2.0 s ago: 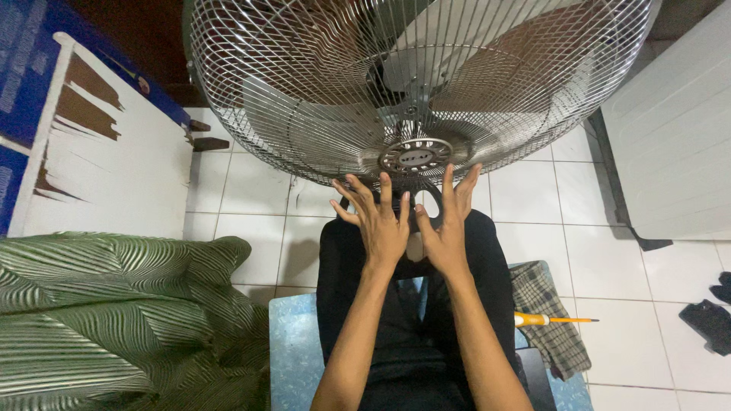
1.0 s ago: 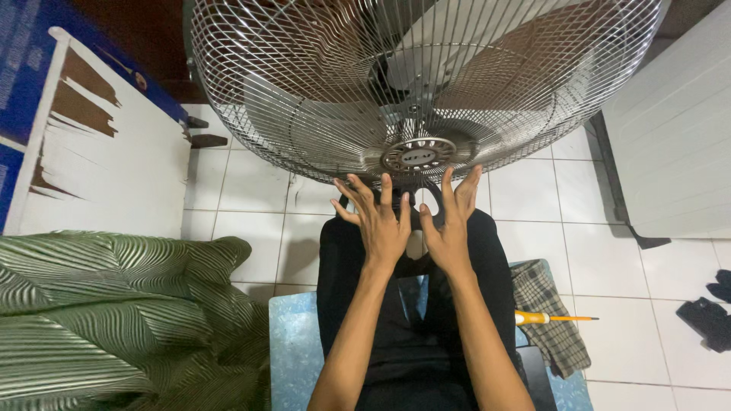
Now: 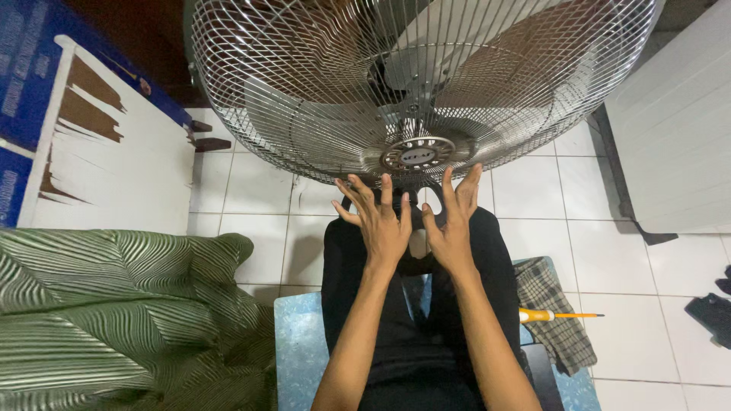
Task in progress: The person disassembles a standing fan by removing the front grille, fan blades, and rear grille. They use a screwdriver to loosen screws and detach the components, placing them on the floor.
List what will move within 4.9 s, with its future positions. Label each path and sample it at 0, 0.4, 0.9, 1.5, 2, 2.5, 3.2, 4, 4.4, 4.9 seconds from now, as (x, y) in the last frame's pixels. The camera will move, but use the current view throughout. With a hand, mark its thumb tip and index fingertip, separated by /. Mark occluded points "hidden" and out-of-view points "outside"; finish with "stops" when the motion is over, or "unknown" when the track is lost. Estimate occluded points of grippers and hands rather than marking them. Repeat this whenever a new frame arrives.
chrome wire front fan grille: (419, 114) (419, 114) (419, 114) (393, 112) (365, 112) (339, 134) (368, 137) (377, 104) (367, 72) (359, 68)
standing fan body with black motor and rear grille: (404, 62) (404, 62) (404, 62) (404, 77) (414, 85) (393, 122) (394, 107) (433, 35) (439, 4) outside
left hand: (408, 196)/(386, 176) (408, 194)/(385, 173) (419, 202)/(383, 178) (417, 202)/(363, 185) (376, 204)/(337, 186) (526, 256)/(549, 240) (581, 90)/(570, 61) (601, 62)/(588, 39) (567, 63)/(560, 50) (546, 72)/(538, 66)
right hand: (423, 206)/(449, 167) (424, 208)/(447, 169) (425, 209)/(449, 172) (536, 166)/(551, 150) (538, 195)/(521, 169) (543, 220)/(522, 196) (589, 120)/(582, 106) (606, 104)/(602, 85) (593, 107)/(580, 96) (600, 127)/(566, 123)

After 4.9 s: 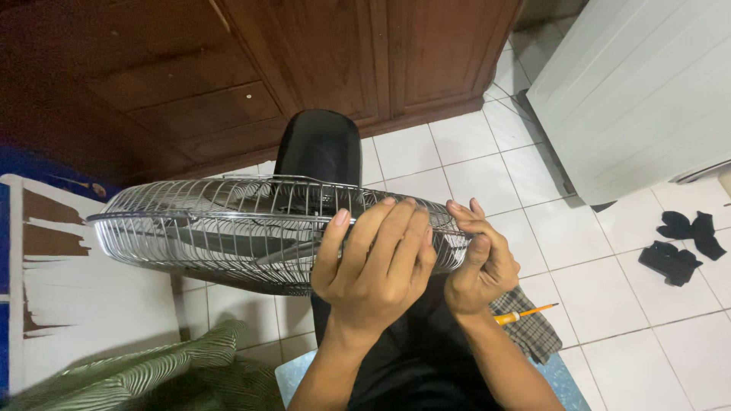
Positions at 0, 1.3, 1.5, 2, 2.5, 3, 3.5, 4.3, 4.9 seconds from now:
chrome wire front fan grille: (274, 251) (281, 244) (284, 244) (284, 236) (282, 238) (288, 232) (305, 225) (387, 206) (433, 188)
standing fan body with black motor and rear grille: (314, 183) (335, 179) (338, 179) (324, 171) (323, 170) (330, 164) (343, 160) (358, 164) (374, 159)
left hand: (421, 223)/(417, 212) (447, 234)/(450, 212) (449, 248)/(457, 225) (383, 288)/(386, 281) (392, 240)/(411, 232) (411, 227)/(419, 223) (364, 254)/(385, 239) (310, 274)/(319, 248) (299, 297)/(307, 274)
right hand: (482, 232)/(462, 221) (480, 255)/(483, 236) (483, 253)/(479, 239) (474, 256)/(473, 241) (476, 252)/(468, 247) (483, 250)/(476, 242) (494, 242)/(487, 233) (482, 216)/(453, 200) (433, 202)/(404, 197)

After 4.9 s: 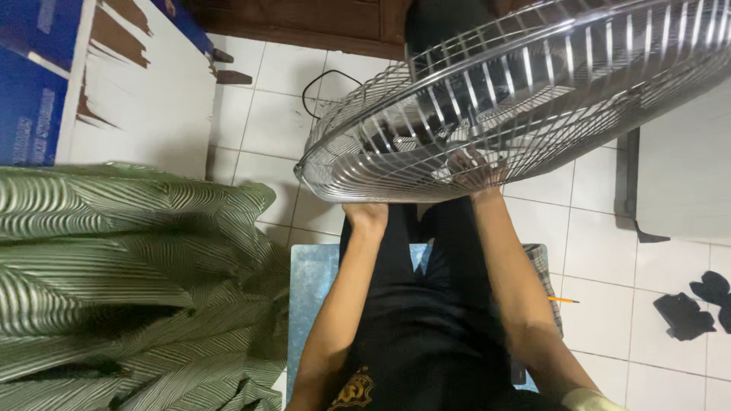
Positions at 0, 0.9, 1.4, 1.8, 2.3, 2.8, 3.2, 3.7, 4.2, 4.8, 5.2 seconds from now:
chrome wire front fan grille: (514, 120) (532, 132) (528, 133) (523, 143) (519, 147) (520, 148) (527, 153) (542, 126) (552, 207) (548, 194) (532, 180)
standing fan body with black motor and rear grille: (468, 69) (485, 79) (489, 79) (490, 87) (489, 89) (490, 89) (487, 92) (472, 86) (470, 93) stops
left hand: (344, 177)/(357, 160) (373, 206)/(376, 195) (371, 212)/(375, 202) (343, 195)/(348, 187) (353, 188)/(340, 171) (346, 178)/(340, 173) (348, 181)/(343, 178) (325, 180)/(319, 170) (336, 185)/(331, 170) (340, 151)/(344, 135) (314, 132)/(325, 134)
right hand: (501, 139)/(471, 127) (475, 160)/(448, 150) (465, 156)/(439, 147) (463, 155)/(437, 147) (463, 156)/(436, 148) (460, 152)/(433, 144) (461, 152)/(433, 142) unknown

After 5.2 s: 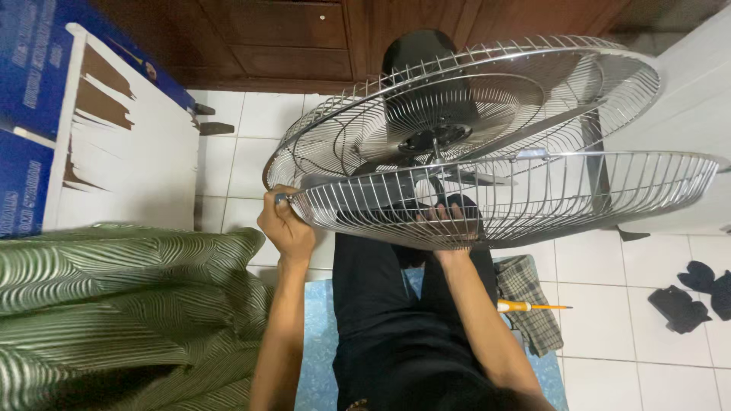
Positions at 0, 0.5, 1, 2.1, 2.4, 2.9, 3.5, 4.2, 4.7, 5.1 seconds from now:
chrome wire front fan grille: (503, 205) (516, 268) (462, 283) (272, 324) (238, 331) (178, 323) (138, 317) (169, 278) (185, 254) (256, 272)
left hand: (280, 196)/(293, 193) (289, 273)/(321, 257) (251, 359)/(272, 329) outside/(175, 407) outside (73, 369)/(95, 381) (92, 297)/(83, 327) (186, 311)/(171, 312) (259, 317)/(285, 297) (240, 310)/(241, 301)
right hand: (467, 215)/(449, 201) (480, 229)/(460, 212) (444, 247)/(413, 236) (406, 280)/(396, 252) (372, 294)/(375, 261) (307, 319)/(311, 269) (212, 319)/(221, 285) (207, 266)/(224, 283) (206, 242)/(215, 259) (266, 239)/(266, 247)

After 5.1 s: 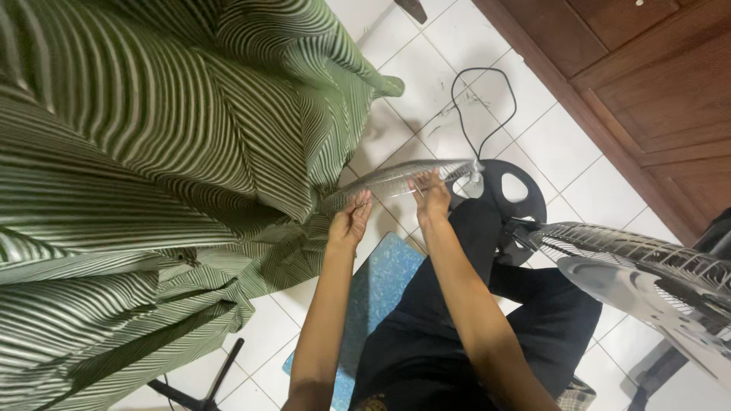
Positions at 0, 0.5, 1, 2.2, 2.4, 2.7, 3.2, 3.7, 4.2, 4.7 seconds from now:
left hand: (354, 197)/(357, 188) (349, 197)/(354, 191) (349, 197)/(353, 194) (343, 205)/(347, 202) (343, 202)/(345, 201) (343, 202)/(345, 203) (342, 202)/(345, 199) (341, 204)/(345, 200) (345, 200)/(347, 189) (342, 214)/(342, 208)
right hand: (437, 169)/(426, 173) (423, 178)/(413, 177) (433, 189)/(429, 189) (430, 187)/(423, 189) (430, 184)/(426, 189) (429, 184)/(423, 190) (424, 186)/(420, 185) (424, 188)/(420, 188) (426, 188)/(422, 184) (421, 194)/(413, 191)

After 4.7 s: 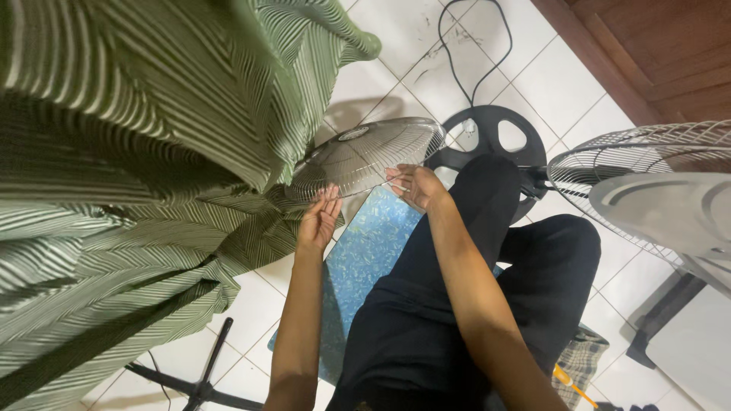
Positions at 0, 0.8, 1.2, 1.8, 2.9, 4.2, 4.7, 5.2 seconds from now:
chrome wire front fan grille: (363, 160) (363, 161) (363, 159) (364, 164) (412, 175) (477, 194) stops
grey metal three-blade fan rotor: (688, 228) (688, 228) (688, 228) (688, 228) (688, 228) outside outside outside
left hand: (323, 197)/(322, 190) (316, 196)/(322, 196) (312, 195)/(324, 199) (296, 204)/(303, 210) (391, 194)/(364, 179) outside outside outside
right hand: (403, 168)/(395, 167) (396, 168)/(394, 172) (399, 163)/(397, 169) (412, 161)/(428, 166) (516, 217)/(511, 191) outside outside outside

